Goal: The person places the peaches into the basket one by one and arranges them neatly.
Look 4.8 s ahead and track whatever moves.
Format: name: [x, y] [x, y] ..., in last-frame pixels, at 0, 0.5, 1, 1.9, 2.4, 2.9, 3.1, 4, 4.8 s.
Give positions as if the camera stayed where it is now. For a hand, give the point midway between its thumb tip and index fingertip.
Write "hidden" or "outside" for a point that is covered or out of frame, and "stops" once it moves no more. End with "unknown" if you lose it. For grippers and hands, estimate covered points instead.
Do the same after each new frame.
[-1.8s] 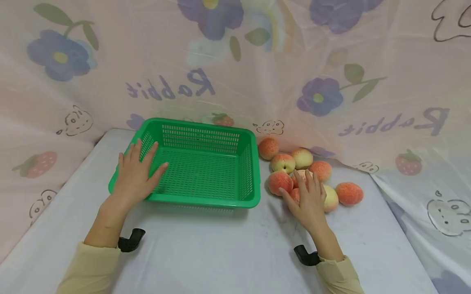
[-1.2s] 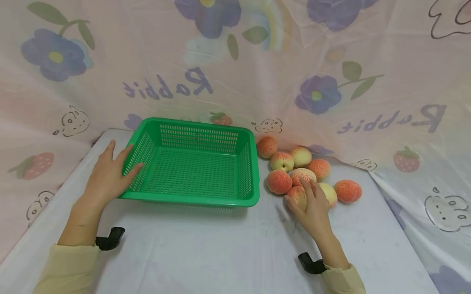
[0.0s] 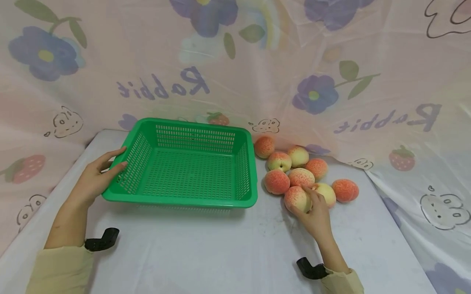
red and yellow speckled peach: [297, 199] [297, 200] [296, 199] [280, 179] [263, 161] [244, 143] [238, 140] [212, 136] [189, 143]
right hand: [300, 197] [301, 198] [302, 196] [286, 174] [268, 156] [248, 136] [242, 133] [215, 127] [191, 136]

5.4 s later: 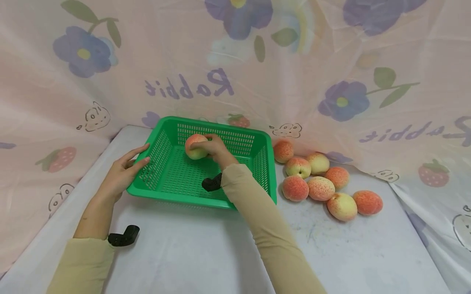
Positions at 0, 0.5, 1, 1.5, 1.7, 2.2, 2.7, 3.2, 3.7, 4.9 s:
red and yellow speckled peach: [197, 147] [188, 149] stops
right hand: [198, 141] [190, 142] [187, 144] [188, 147] [189, 146] [190, 147] [202, 149] [222, 153] [238, 155] [287, 163]

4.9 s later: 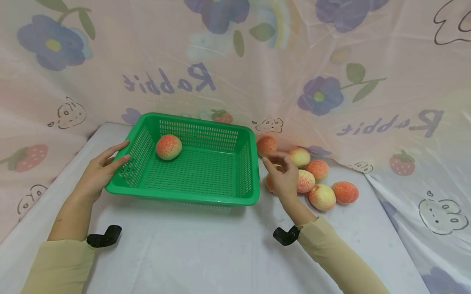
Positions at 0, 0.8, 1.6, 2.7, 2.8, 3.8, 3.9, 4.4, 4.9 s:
red peach: [272, 184] [272, 184] [278, 183] [278, 186] [279, 186] [272, 157] [271, 154] [261, 143] [243, 135]
right hand: [268, 156] [278, 170] [283, 177] [284, 182] [285, 182] [279, 150] [278, 148] [269, 136] [250, 127]

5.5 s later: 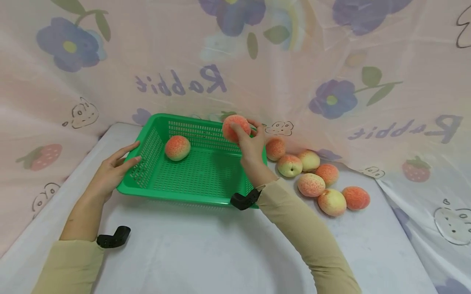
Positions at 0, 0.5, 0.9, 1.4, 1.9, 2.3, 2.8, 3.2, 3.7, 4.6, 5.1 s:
red peach: [236, 129] [221, 131] [211, 136] [206, 141] [200, 148] stops
right hand: [241, 121] [225, 122] [216, 126] [211, 132] [207, 140] [207, 138] [231, 126] [252, 123] [271, 127] [288, 139] [292, 145]

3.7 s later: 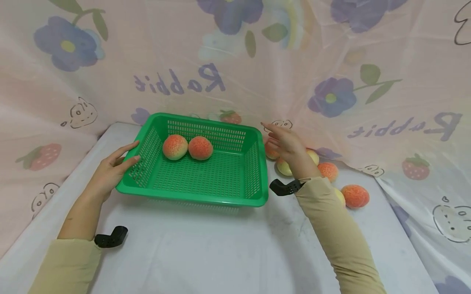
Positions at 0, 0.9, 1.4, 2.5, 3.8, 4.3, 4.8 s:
yellow-green peach with dark stem dimple: [285, 167] [285, 167] [285, 167] [284, 166] [281, 150] [270, 137] [253, 136]
right hand: [270, 125] [287, 138] [291, 143] [285, 160] [287, 142] [273, 128] [256, 125]

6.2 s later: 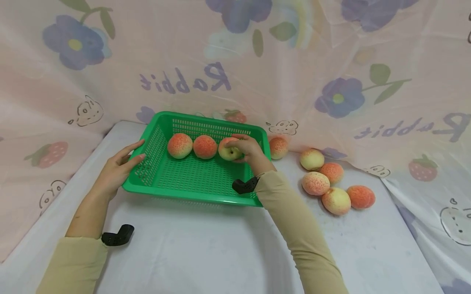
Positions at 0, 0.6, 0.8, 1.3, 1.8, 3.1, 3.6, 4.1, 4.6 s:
right hand: [230, 139] [229, 144] [233, 142] [247, 135] [259, 134] [287, 136] [287, 140] [286, 145] [284, 147]

